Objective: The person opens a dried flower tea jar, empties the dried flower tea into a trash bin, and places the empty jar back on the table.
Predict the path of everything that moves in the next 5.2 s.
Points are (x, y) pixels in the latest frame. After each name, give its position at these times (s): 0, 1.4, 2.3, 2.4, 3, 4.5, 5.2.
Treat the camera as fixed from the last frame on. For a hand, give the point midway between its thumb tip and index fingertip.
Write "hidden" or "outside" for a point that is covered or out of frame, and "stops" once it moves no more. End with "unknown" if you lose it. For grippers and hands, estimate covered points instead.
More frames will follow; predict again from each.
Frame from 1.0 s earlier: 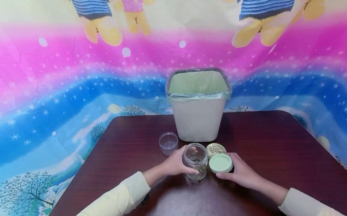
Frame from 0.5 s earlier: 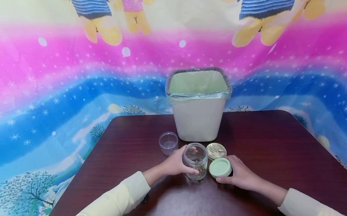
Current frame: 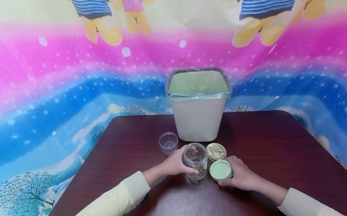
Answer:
right hand: (221, 174) (223, 178) (224, 167) (223, 162) (229, 128) (232, 74) (228, 78)

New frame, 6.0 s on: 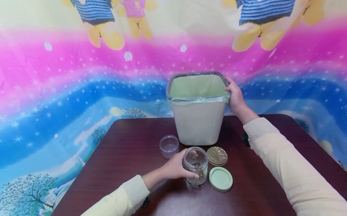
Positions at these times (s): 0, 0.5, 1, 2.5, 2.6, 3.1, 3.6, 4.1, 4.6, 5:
clear plastic jar: (195, 166) (193, 165) (185, 157) (150, 99) (151, 94) (154, 78) (163, 73) (165, 75) stops
left hand: (200, 165) (197, 164) (189, 154) (155, 91) (155, 87) (161, 74) (170, 73) (171, 77) (174, 79) (176, 78)

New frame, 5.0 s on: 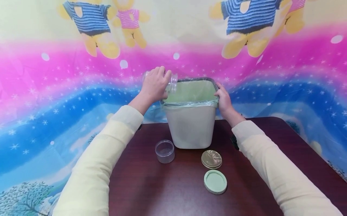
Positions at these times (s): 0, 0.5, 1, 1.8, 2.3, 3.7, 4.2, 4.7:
clear plastic jar: (160, 82) (161, 80) (162, 80) (164, 78) (165, 78) (169, 77) (171, 77) (173, 77)
left hand: (169, 84) (169, 83) (169, 82) (171, 81) (172, 82) (177, 81) (179, 82) (181, 83)

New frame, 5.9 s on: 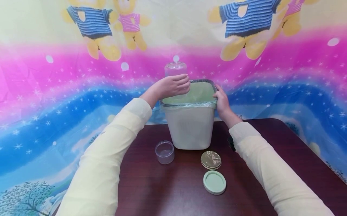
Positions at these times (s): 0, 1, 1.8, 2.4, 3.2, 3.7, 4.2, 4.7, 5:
clear plastic jar: (176, 79) (177, 80) (176, 79) (173, 78) (165, 77) (158, 79) (154, 82) (152, 87) (150, 89)
left hand: (180, 85) (180, 87) (179, 87) (180, 84) (174, 79) (166, 79) (161, 81) (157, 84) (153, 86)

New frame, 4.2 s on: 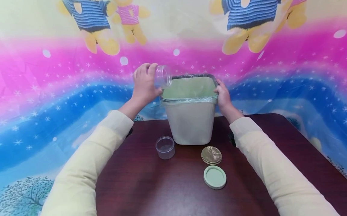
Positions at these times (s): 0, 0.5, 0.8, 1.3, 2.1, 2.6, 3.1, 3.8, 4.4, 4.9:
clear plastic jar: (154, 77) (151, 82) (149, 84) (146, 95) (150, 112) (156, 123) (165, 134) (176, 145) (184, 153) (185, 156)
left hand: (161, 76) (156, 79) (153, 82) (148, 88) (152, 106) (160, 118) (170, 129) (180, 141) (188, 149) (189, 154)

